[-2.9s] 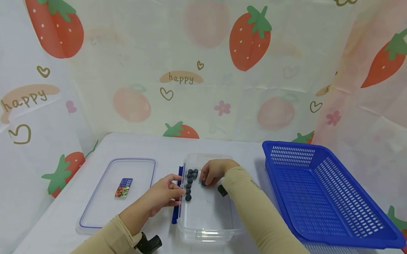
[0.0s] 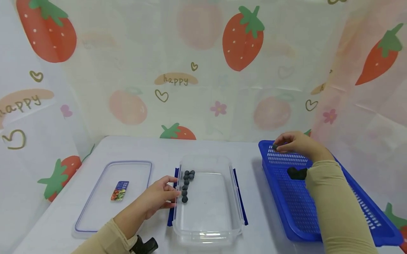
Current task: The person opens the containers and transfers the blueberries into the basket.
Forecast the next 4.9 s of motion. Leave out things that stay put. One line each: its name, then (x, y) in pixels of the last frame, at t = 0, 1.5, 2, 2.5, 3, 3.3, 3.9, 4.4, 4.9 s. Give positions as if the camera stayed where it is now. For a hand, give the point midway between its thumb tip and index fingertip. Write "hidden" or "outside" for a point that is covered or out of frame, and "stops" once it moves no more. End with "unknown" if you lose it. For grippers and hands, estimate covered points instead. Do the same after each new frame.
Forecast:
right hand: (268, 146) (262, 142) (232, 138) (204, 146) (190, 159) (188, 164) (189, 170) (191, 174) (190, 177)

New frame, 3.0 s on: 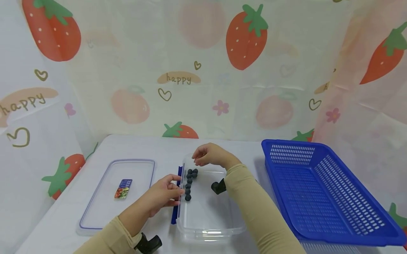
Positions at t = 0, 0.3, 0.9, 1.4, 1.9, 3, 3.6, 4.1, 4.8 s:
dark blueberry: (194, 176) (194, 176) (194, 176) (193, 178) (193, 179) (193, 183) (192, 176) (193, 165) (230, 138)
right hand: (192, 158) (191, 163) (192, 169) (194, 173) (193, 176) (193, 179) (192, 173) (193, 162) (226, 139)

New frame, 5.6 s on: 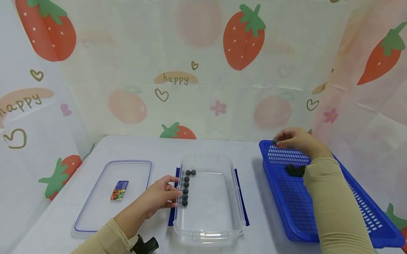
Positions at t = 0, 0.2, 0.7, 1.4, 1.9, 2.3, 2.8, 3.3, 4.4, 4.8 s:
dark blueberry: (275, 141) (277, 144) (279, 153) hidden hidden hidden hidden hidden hidden hidden
dark blueberry: (193, 172) (193, 172) (193, 172) (193, 172) (193, 172) (193, 172) (193, 172) (193, 172) (194, 172) (195, 181)
right hand: (268, 142) (270, 145) (272, 153) (274, 152) (273, 143) (252, 134) (221, 138) (199, 145) (193, 167) (194, 170)

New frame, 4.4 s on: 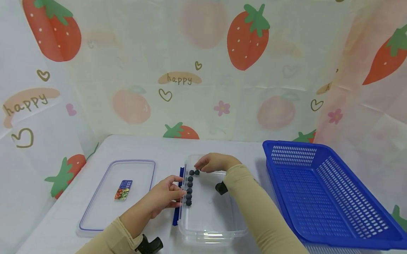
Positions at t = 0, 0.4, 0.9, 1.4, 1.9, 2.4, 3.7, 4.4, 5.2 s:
dark blueberry: (197, 172) (199, 181) (199, 182) (197, 183) (198, 183) (195, 173) (267, 136) (284, 148) (281, 156)
right hand: (196, 167) (197, 170) (198, 177) (196, 179) (197, 179) (196, 170) (260, 138) (276, 147) (274, 155)

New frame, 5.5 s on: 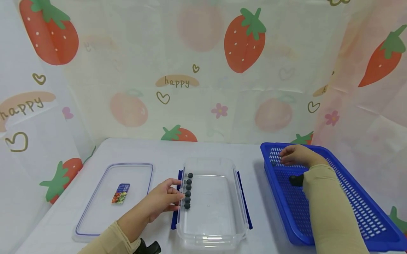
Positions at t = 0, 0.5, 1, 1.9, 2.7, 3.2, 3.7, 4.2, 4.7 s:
right hand: (273, 156) (268, 148) (245, 139) (198, 145) (188, 161) (191, 169) stops

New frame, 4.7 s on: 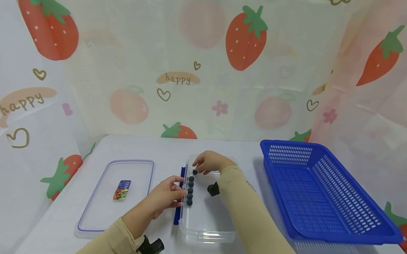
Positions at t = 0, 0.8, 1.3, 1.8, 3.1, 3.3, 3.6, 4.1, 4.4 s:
dark blueberry: (195, 172) (192, 177) (191, 174) (192, 171) (227, 145) (243, 141) (266, 142) (280, 153) (283, 158)
right hand: (194, 166) (191, 173) (191, 171) (191, 168) (224, 144) (238, 141) (260, 141) (273, 152) (276, 157)

